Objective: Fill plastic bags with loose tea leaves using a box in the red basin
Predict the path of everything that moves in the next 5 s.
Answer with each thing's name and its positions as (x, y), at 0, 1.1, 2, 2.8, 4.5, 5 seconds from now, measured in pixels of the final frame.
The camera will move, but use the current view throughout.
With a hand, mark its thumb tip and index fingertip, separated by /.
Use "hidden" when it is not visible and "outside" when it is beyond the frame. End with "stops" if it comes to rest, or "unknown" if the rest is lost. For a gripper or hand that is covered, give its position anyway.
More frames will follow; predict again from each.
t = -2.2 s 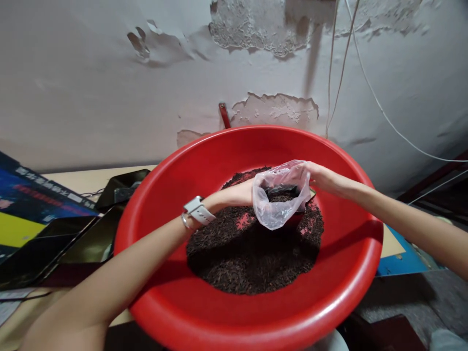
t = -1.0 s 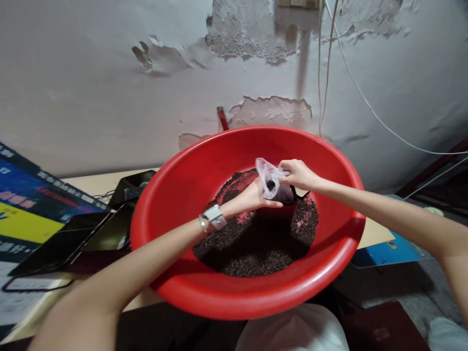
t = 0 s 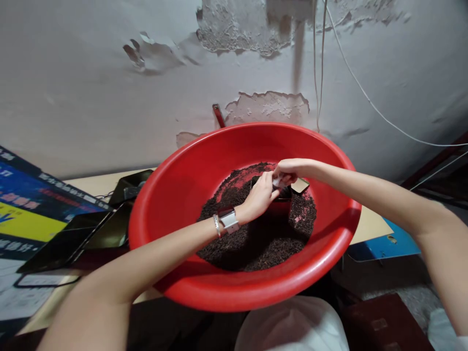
dark red tea tin: (273, 208) (273, 208) (273, 208) (276, 206) (448, 213) (401, 219)
clear plastic liner bag: (279, 182) (282, 189) (270, 190) hidden hidden hidden
black tin lid with gold emblem: (299, 185) (291, 171) (278, 153) (279, 189) outside (411, 211)
left hand: (278, 191)/(279, 178) (287, 188)/(284, 193) (250, 157)/(256, 155) (274, 210)/(281, 173) unknown

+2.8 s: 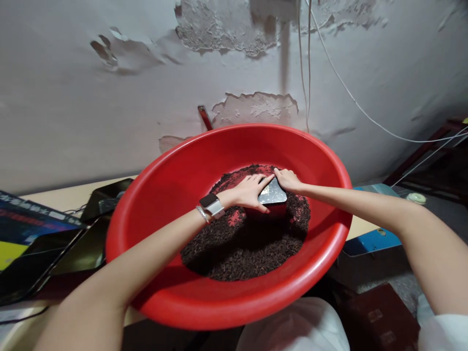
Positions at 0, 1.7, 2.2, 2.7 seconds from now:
dark red tea tin: (271, 210) (432, 206) (390, 214) (381, 212)
black tin lid with gold emblem: (273, 192) (455, 191) (398, 205) (383, 206)
right hand: (274, 170)/(274, 179) (416, 201)/(452, 199) (373, 218)/(386, 213) unknown

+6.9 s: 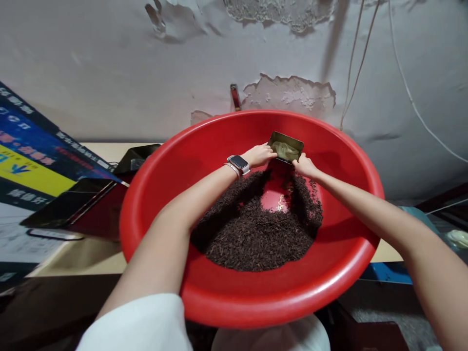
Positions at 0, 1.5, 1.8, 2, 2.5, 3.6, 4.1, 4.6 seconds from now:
dark red tin with gold interior: (284, 156) (306, 173) (300, 183) (280, 170) (269, 180) (270, 178) (268, 183) (266, 190)
translucent plastic liner bag: (285, 151) (307, 171) (302, 178) (281, 165) (267, 171) (268, 171) (270, 181) (269, 187)
black tin lid with gold emblem: hidden hidden hidden hidden hidden (309, 126) (333, 116) outside
right hand: (295, 160)/(298, 158) (324, 174)/(329, 181) (320, 177)/(331, 188) (299, 167)/(304, 178) (271, 181)/(272, 179) (326, 104)/(319, 122) (363, 102)/(344, 113) outside/(462, 193)

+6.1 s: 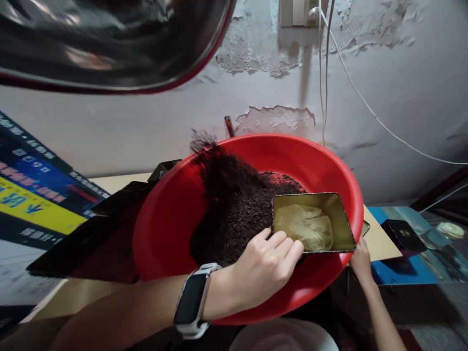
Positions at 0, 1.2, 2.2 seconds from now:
dark red tin with gold interior: (312, 224) (296, 210) (294, 166)
translucent plastic liner bag: (306, 227) (296, 203) (297, 162)
left hand: (294, 249)/(289, 264) (274, 216)/(275, 218) (276, 221)/(276, 219)

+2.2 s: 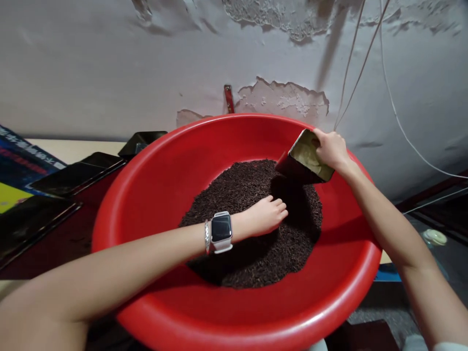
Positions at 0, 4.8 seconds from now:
dark red tin with gold interior: (306, 160) (293, 178)
translucent plastic liner bag: (310, 156) (296, 172)
right hand: (317, 147)/(313, 138) (299, 163)/(291, 161)

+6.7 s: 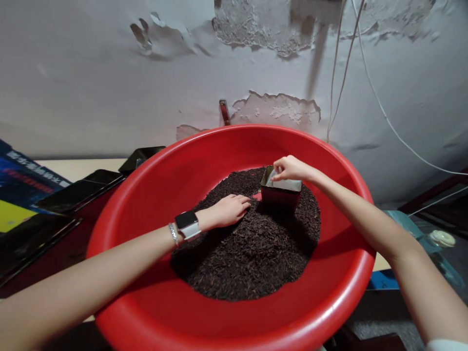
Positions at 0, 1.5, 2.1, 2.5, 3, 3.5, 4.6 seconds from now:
translucent plastic liner bag: (278, 179) (287, 163) (282, 163) (290, 182) (287, 172) (283, 173) (280, 182)
left hand: (247, 210)/(252, 207) (288, 158)/(284, 158) (268, 145)/(270, 140) (274, 181)/(279, 178) (274, 166)/(273, 165) (265, 173)/(258, 182) unknown
right hand: (275, 180)/(279, 177) (299, 145)/(300, 150) (300, 179)/(286, 162) (305, 198)/(290, 174) (301, 167)/(305, 175) (307, 179)/(306, 180) (308, 193)/(306, 197)

